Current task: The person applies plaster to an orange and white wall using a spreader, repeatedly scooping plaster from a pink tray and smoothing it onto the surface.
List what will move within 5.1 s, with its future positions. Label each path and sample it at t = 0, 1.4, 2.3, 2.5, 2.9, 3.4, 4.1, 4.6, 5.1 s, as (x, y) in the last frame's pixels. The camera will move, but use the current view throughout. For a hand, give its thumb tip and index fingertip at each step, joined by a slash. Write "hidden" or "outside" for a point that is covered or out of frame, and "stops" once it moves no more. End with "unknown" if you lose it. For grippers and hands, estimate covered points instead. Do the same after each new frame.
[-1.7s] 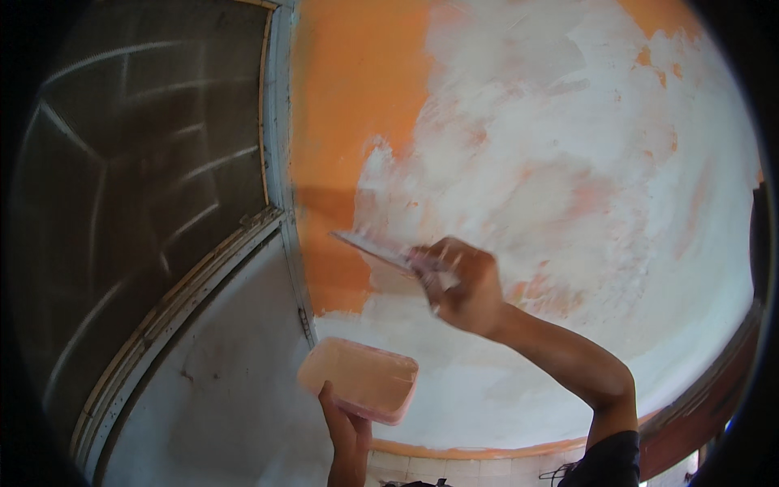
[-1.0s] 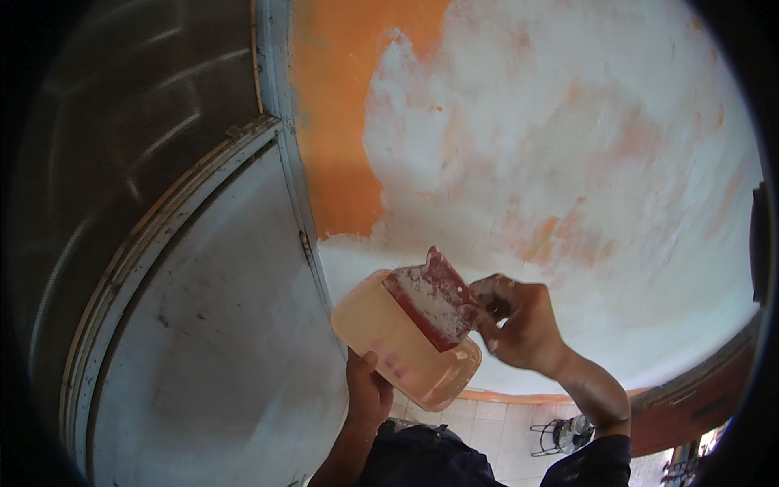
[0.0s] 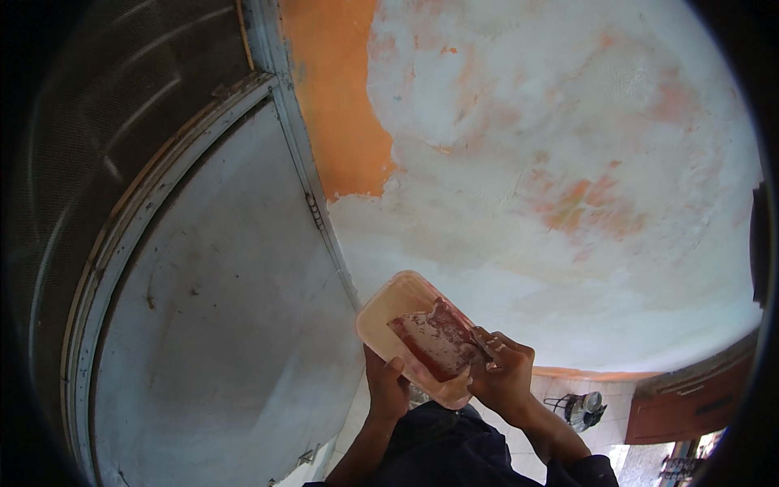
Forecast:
pink plastic tray: (414, 338) (444, 353) (453, 316) (451, 314) (455, 310) (446, 296) (398, 256) (386, 260) (365, 268)
red plaster spreader: (436, 340) (448, 347) (516, 231) (540, 194) (556, 164) outside (385, 2) (379, 73) (368, 63)
left hand: (395, 359)/(388, 324) (418, 358)/(408, 325) (411, 305)/(432, 293) (408, 302)/(432, 291) (407, 294)/(435, 284) (395, 283)/(424, 271) (354, 252)/(371, 234) (339, 260)/(359, 243) (321, 271)/(341, 249)
right hand: (477, 353)/(474, 333) (484, 349)/(477, 335) (565, 252)/(545, 240) (590, 229)/(569, 217) (619, 206)/(600, 194) (678, 26)/(643, 8) (430, 53)/(398, 21) (407, 120)/(390, 102) (393, 109)/(373, 92)

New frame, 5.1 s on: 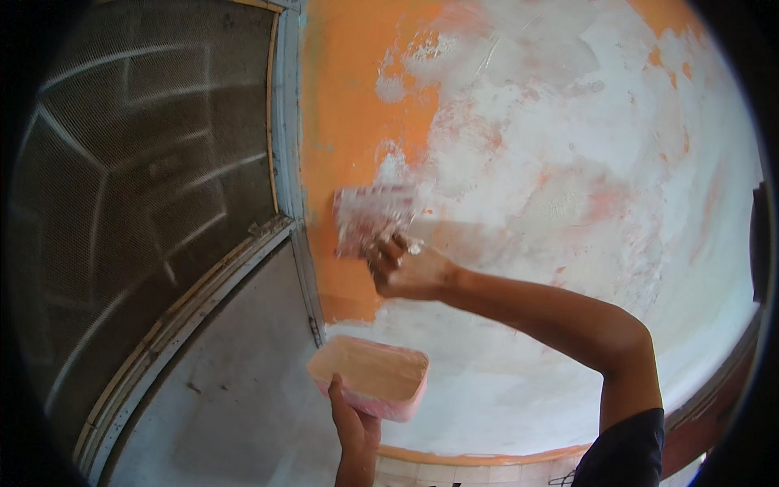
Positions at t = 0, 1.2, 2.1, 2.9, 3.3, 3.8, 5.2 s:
pink plastic tray: (369, 377) (369, 381) (363, 379) (366, 379) (377, 378) (371, 383) (389, 391)
red plaster spreader: (372, 219) (432, 8) outside (409, 199) (383, 186) (375, 250) (538, 70)
left hand: (333, 379)/(347, 363) (333, 384)/(348, 368) (326, 382)/(341, 366) (328, 381)/(346, 364) (340, 380)/(358, 367) (331, 386)/(350, 371) (348, 392)/(369, 377)
right hand: (391, 256)/(377, 243) outside outside (434, 183)/(443, 183) (424, 186)/(418, 174) (418, 246)/(404, 232) (578, 75)/(586, 70)

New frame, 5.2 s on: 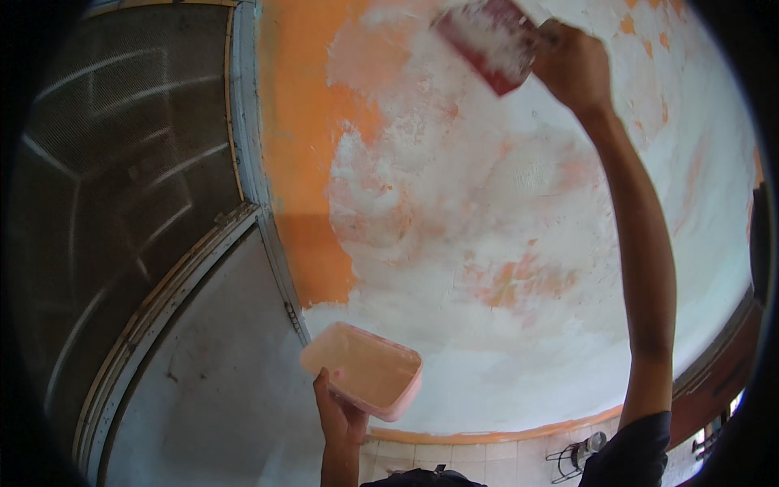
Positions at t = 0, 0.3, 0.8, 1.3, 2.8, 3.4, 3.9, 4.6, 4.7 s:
pink plastic tray: (363, 370) (388, 378) (417, 409) (430, 414) (437, 434) (442, 427) (462, 419) (479, 399) (485, 397)
red plaster spreader: (489, 40) (450, 294) (458, 395) (435, 417) (456, 432) (483, 415) (510, 401) (525, 354) (532, 337)
left hand: (321, 373)/(344, 357) (350, 384)/(364, 365) (390, 418)/(393, 396) (410, 425)/(403, 401) (408, 428)/(410, 414) (413, 419)/(427, 418) (441, 417)/(453, 414) (467, 404)/(466, 402) (473, 401)/(471, 398)
right hand: (531, 42)/(541, 37) (509, 301)/(510, 304) (494, 406)/(492, 399) (468, 427)/(464, 413) (484, 426)/(480, 432) (497, 428)/(495, 423) (518, 419)/(516, 409) (529, 366)/(523, 364) (535, 342)/(529, 341)

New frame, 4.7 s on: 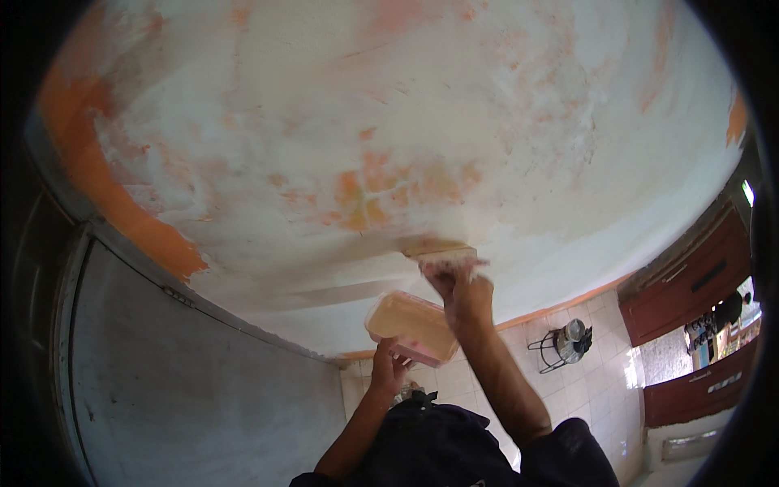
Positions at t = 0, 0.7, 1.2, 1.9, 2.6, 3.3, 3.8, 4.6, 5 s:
pink plastic tray: (411, 329) (406, 331) (402, 332) (400, 334) (397, 336) (396, 338) (398, 338) (399, 340) (389, 341)
red plaster spreader: (444, 258) (449, 266) (461, 260) (473, 248) (481, 257) (494, 196) (473, 204) (462, 288) (452, 198)
left hand: (395, 339)/(397, 331) (391, 342)/(392, 337) (387, 343)/(387, 337) (383, 345)/(385, 338) (381, 347)/(381, 340) (379, 351)/(381, 343) (381, 350)/(381, 342) (383, 350)/(382, 343) (374, 353)/(377, 346)
right hand: (448, 266)/(441, 264) (459, 272)/(447, 271) (475, 275)/(458, 279) (497, 262)/(476, 260) (499, 270)/(484, 273) (522, 228)/(498, 227) (496, 189)/(482, 197) (465, 289)/(460, 298) (483, 171)/(466, 180)

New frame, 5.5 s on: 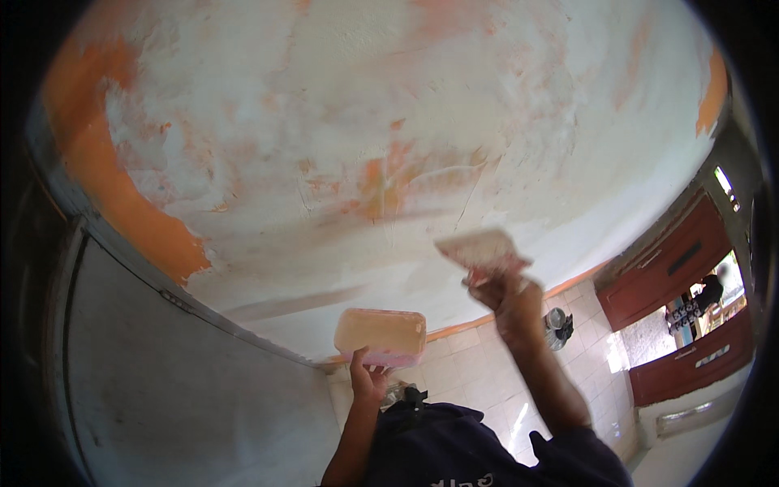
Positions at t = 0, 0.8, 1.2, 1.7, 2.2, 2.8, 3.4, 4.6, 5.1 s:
pink plastic tray: (380, 337) (378, 334) (376, 335) (374, 338) (372, 339) (375, 337) (377, 342) (398, 344) (395, 347)
red plaster spreader: (483, 253) (486, 172) (454, 273) (450, 171) (475, 278) (510, 165) (473, 291) (437, 336) (480, 296)
left hand: (364, 349)/(365, 342) (363, 347)/(362, 340) (362, 345)/(361, 340) (360, 350)/(359, 343) (358, 351)/(358, 344) (360, 348)/(361, 342) (360, 354)/(363, 346) (367, 337)/(389, 334) (358, 343)/(380, 337)
right hand: (506, 261)/(484, 267) (527, 170)/(507, 177) (464, 272)/(453, 282) (490, 142)/(466, 148) (487, 276)/(473, 286) (543, 152)/(527, 158) (489, 315)/(480, 310) (472, 347)/(461, 335) (498, 313)/(494, 303)

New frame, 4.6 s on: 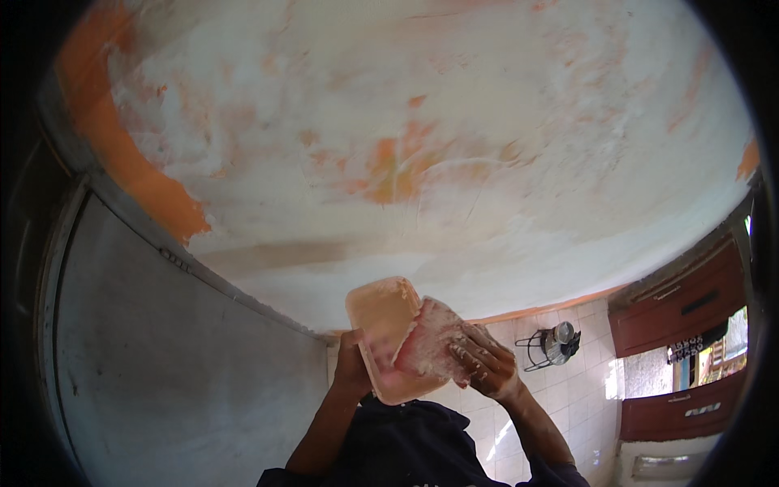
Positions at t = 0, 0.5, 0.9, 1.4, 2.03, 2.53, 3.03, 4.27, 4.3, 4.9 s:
pink plastic tray: (392, 341) (388, 344) (395, 351) (377, 350) (396, 369) (398, 354) (395, 350) (365, 346) stops
red plaster spreader: (433, 341) (488, 306) (444, 329) (483, 326) (434, 324) (443, 375) (455, 362) (441, 212) (443, 207) (454, 295)
left hand: (360, 328)/(385, 328) (349, 333)/(375, 329) (362, 341)/(375, 329) (342, 340)/(361, 326) (386, 354)/(385, 333) (387, 340)/(383, 323) (368, 330)/(377, 328) (333, 338)/(348, 333) stops
right hand: (468, 359)/(458, 346) (503, 329)/(501, 318) (470, 325)/(459, 321) (506, 323)/(499, 321) (441, 313)/(434, 296) (446, 355)/(438, 347) (468, 338)/(458, 342) (469, 199)/(460, 206) (473, 192)/(463, 200) (458, 301)/(455, 297)

